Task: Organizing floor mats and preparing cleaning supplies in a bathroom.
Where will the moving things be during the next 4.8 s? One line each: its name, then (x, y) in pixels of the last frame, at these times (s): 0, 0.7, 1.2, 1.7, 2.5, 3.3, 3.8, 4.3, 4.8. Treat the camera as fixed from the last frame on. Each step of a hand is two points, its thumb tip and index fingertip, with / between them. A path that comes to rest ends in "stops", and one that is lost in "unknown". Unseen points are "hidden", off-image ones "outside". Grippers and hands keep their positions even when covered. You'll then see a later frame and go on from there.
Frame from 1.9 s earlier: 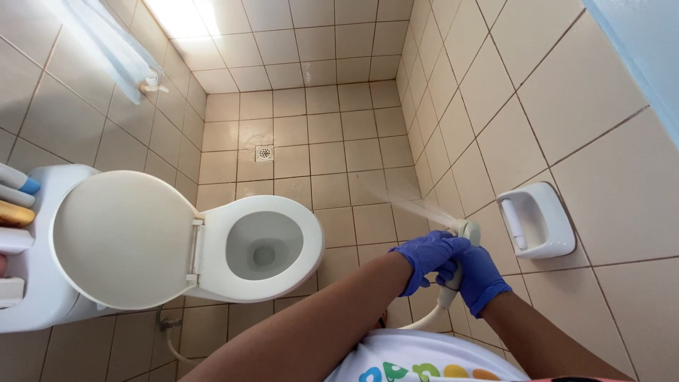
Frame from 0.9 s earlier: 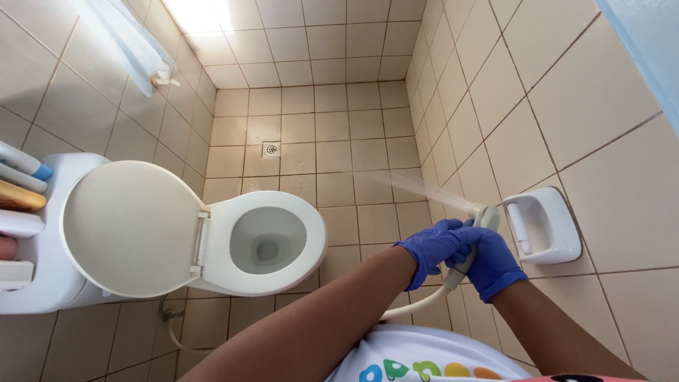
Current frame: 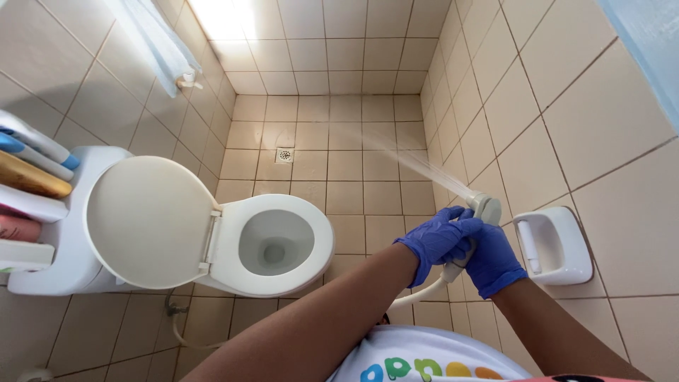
white handheld bidet sprayer: (473, 233) (408, 196) (320, 207) (258, 244) outside outside outside (423, 376) (370, 347)
left hand: (480, 220)/(462, 211) (410, 184)/(403, 182) (298, 196)/(314, 201) (208, 250)/(249, 250) (260, 380)/(263, 370) outside/(337, 376) outside (420, 366)/(413, 350) (374, 365)/(366, 333)
right hand: (468, 226)/(469, 228) (398, 194)/(402, 194) (310, 205)/(310, 201) (242, 247)/(243, 238) outside outside outside (410, 369)/(411, 367) (366, 344)/(367, 338)

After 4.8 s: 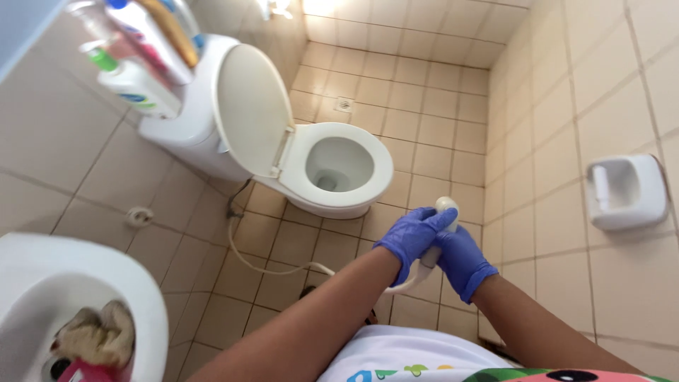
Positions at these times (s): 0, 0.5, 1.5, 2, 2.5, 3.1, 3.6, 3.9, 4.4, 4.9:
white handheld bidet sprayer: (439, 229) (315, 191) (119, 223) (116, 217) (119, 216) (109, 209) (124, 205) (124, 205) hidden hidden
left hand: (464, 212)/(442, 212) (326, 182)/(311, 193) (119, 219)/(122, 229) (124, 207)/(108, 221) (130, 216)/(105, 220) (86, 207)/(104, 206) (143, 217)/(111, 231) (245, 188)/(248, 194) (392, 156)/(397, 161) (592, 261)/(584, 265)
right hand: (436, 226)/(432, 229) (318, 180)/(317, 190) (204, 178)/(213, 177) (201, 164)/(208, 165) (219, 171)/(224, 172) (236, 170)/(241, 170) (284, 158)/(288, 161) (316, 141)/(319, 146) (440, 173)/(438, 175) outside

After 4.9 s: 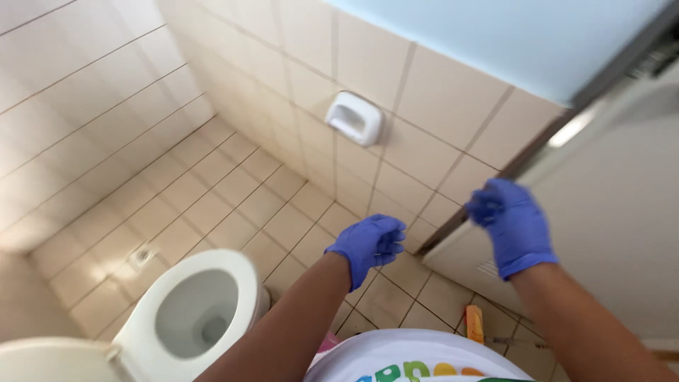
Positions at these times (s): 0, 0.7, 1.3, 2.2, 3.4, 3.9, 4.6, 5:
white door with metal knob: (605, 223) (609, 160) (637, 183) outside outside outside stops
left hand: (395, 223)/(397, 226) (516, 145)/(516, 150) (549, 135)/(550, 148) (663, 341)/(661, 350) (572, 263)/(578, 278) (616, 238)/(611, 250) (662, 207)/(652, 214) (602, 179)/(602, 183)
right hand: (495, 183)/(494, 186) outside/(668, 88) outside (580, 367)/(580, 378) outside (625, 301)/(606, 297) outside/(660, 236) (678, 197)/(657, 198)

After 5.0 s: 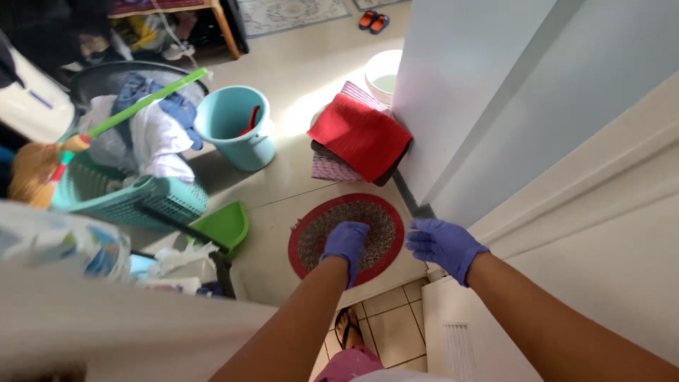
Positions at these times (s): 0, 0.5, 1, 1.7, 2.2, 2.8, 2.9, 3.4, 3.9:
red mat with dark backing: (361, 137) (361, 137) (361, 137) (366, 120) (373, 116) (373, 199) (370, 210) (352, 226) (333, 306)
left hand: (367, 235)/(371, 231) (353, 186)/(357, 187) (366, 176)/(368, 178) (353, 140)/(353, 146) (358, 122)/(351, 120) (368, 197)/(366, 201) (369, 209)/(370, 210) (358, 245)/(356, 242) (317, 292)/(313, 288)
right hand: (422, 223)/(413, 224) (390, 172)/(385, 174) (390, 158)/(387, 160) (379, 144)/(375, 146) (386, 134)/(390, 124) (374, 202)/(372, 204) (382, 209)/(375, 216) (368, 247)/(353, 245) (358, 276)/(349, 266)

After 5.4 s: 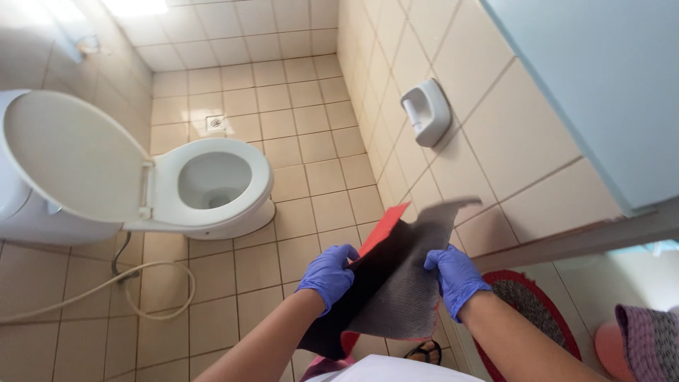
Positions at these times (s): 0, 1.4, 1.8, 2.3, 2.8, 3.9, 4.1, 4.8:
red mat with dark backing: (390, 278) (416, 296) (408, 293) (397, 266) (385, 234) (328, 148) (328, 141) (331, 150)
left hand: (348, 273)/(357, 259) (383, 277)/(390, 273) (388, 280)/(394, 276) (361, 249)/(368, 244) (312, 181)/(318, 182) (274, 87)/(280, 86) (276, 84)/(282, 82) (272, 87)/(277, 86)
right hand: (430, 268)/(426, 249) (486, 276)/(457, 286) (491, 273)/(460, 282) (461, 232)/(434, 239) (402, 169)/(388, 178) (335, 74)/(332, 74) (335, 72)/(332, 72) (331, 79)/(329, 77)

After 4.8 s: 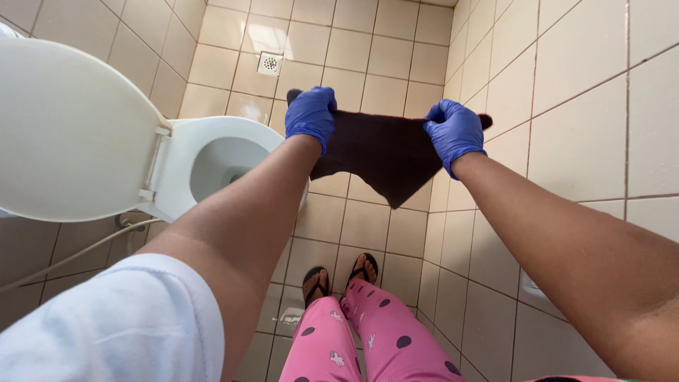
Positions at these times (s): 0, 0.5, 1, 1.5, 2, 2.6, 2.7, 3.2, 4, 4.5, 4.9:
red mat with dark backing: (382, 149) (372, 151) (344, 195) stops
left hand: (325, 111)/(335, 110) (323, 159)/(327, 153) (293, 288)/(292, 284) (301, 321)/(305, 311) (308, 327)/(310, 310) (359, 368)/(357, 348) outside/(358, 363) outside outside outside outside
right hand: (427, 127)/(426, 122) (411, 164)/(410, 160) (410, 295)/(410, 294) (379, 319)/(378, 311) (399, 331)/(397, 310) (451, 380)/(443, 353) outside/(454, 362) outside outside outside outside

